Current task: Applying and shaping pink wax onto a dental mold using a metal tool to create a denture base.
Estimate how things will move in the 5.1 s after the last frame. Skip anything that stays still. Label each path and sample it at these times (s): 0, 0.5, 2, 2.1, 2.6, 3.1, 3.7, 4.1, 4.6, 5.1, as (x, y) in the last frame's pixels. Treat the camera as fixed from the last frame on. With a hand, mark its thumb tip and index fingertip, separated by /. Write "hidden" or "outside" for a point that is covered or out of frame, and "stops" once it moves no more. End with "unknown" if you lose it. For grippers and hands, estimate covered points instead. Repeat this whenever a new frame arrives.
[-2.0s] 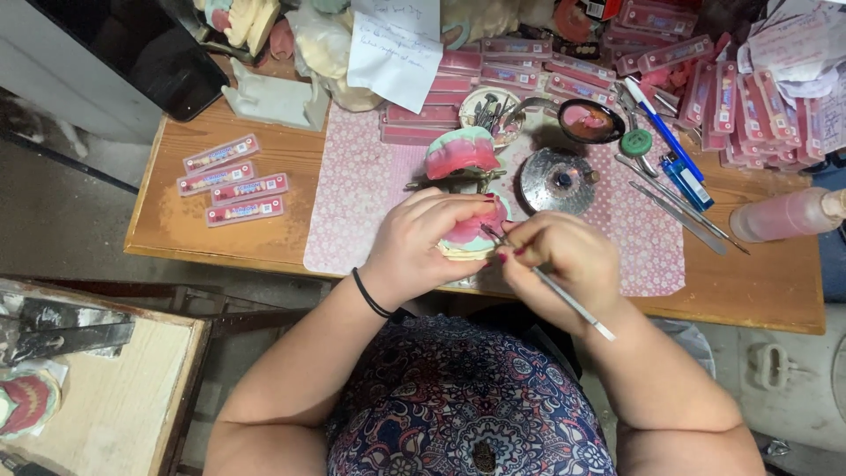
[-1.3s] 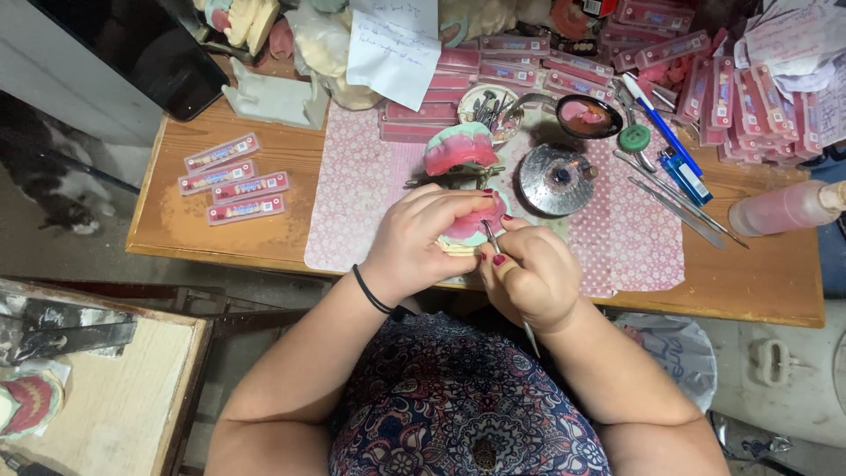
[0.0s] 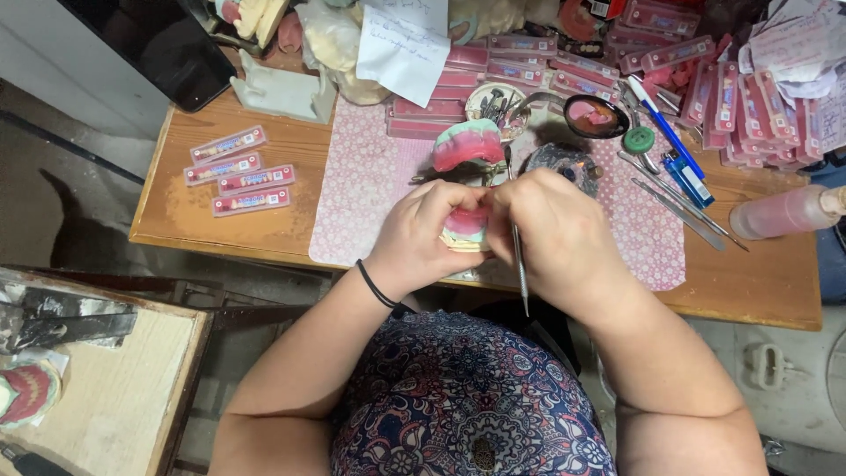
slim metal wax carving tool: (516, 238) (546, 234) (714, 171) (683, 158) (683, 138) (691, 121) (630, 208) (639, 217) stops
torch bottle with pink liquid: (785, 213) (785, 213) (785, 213) (785, 213) (785, 213) (785, 213) (785, 213) (785, 213) (608, 258) (532, 274)
left hand: (483, 252)/(468, 209) (486, 252)/(474, 209) (501, 262)/(489, 194) (501, 262)/(488, 193) (498, 265)/(484, 192) (496, 264)/(486, 196) (485, 267)/(510, 191) (481, 255)/(502, 199) (477, 254)/(494, 190) (481, 257)/(500, 198)
right hand: (487, 211)/(500, 214) (500, 203)/(529, 189) (662, 126)/(718, 117) (648, 122)/(680, 113) (675, 113)/(699, 90) (704, 109)/(734, 73) (619, 212)/(613, 204) outside (580, 279)/(635, 242) (508, 297)/(541, 252)

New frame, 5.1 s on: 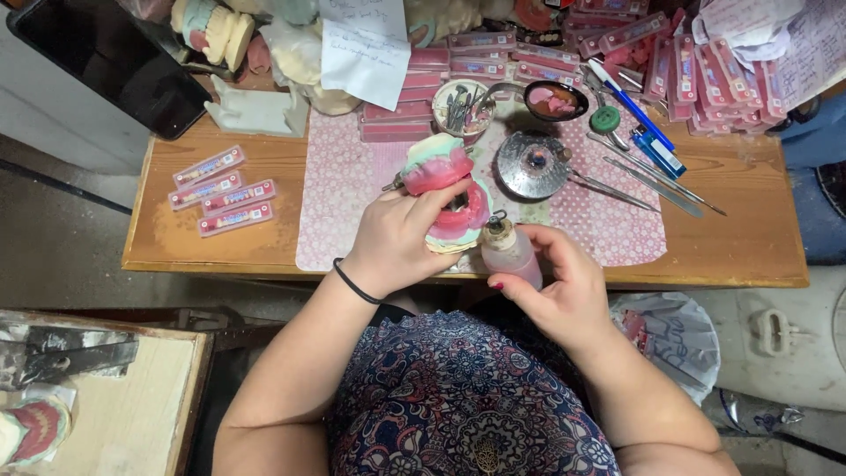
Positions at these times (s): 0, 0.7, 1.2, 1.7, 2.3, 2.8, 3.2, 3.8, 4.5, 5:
torch bottle with pink liquid: (510, 255) (511, 253) (728, 193) (795, 180) (786, 168) stops
flat metal wax knife: (657, 188) (657, 188) (657, 188) (657, 188) (657, 188) (637, 166) (672, 170) (510, 226) stops
left hand: (460, 244)/(469, 183) (459, 245)/(468, 182) (463, 241)/(466, 195) (471, 234)/(468, 182) (471, 232)/(470, 184) (464, 236)/(475, 188) (475, 235)/(475, 193) (473, 231)/(474, 203) (483, 229)/(478, 207) (487, 227)/(481, 213)
right hand: (489, 280)/(517, 233) (490, 272)/(521, 231) (704, 201)/(765, 175) (776, 186)/(819, 165) (685, 193)/(683, 193) (671, 208)/(668, 183) (681, 197)/(673, 162) (506, 235)/(527, 250) (497, 235)/(539, 238) (498, 241)/(534, 251)

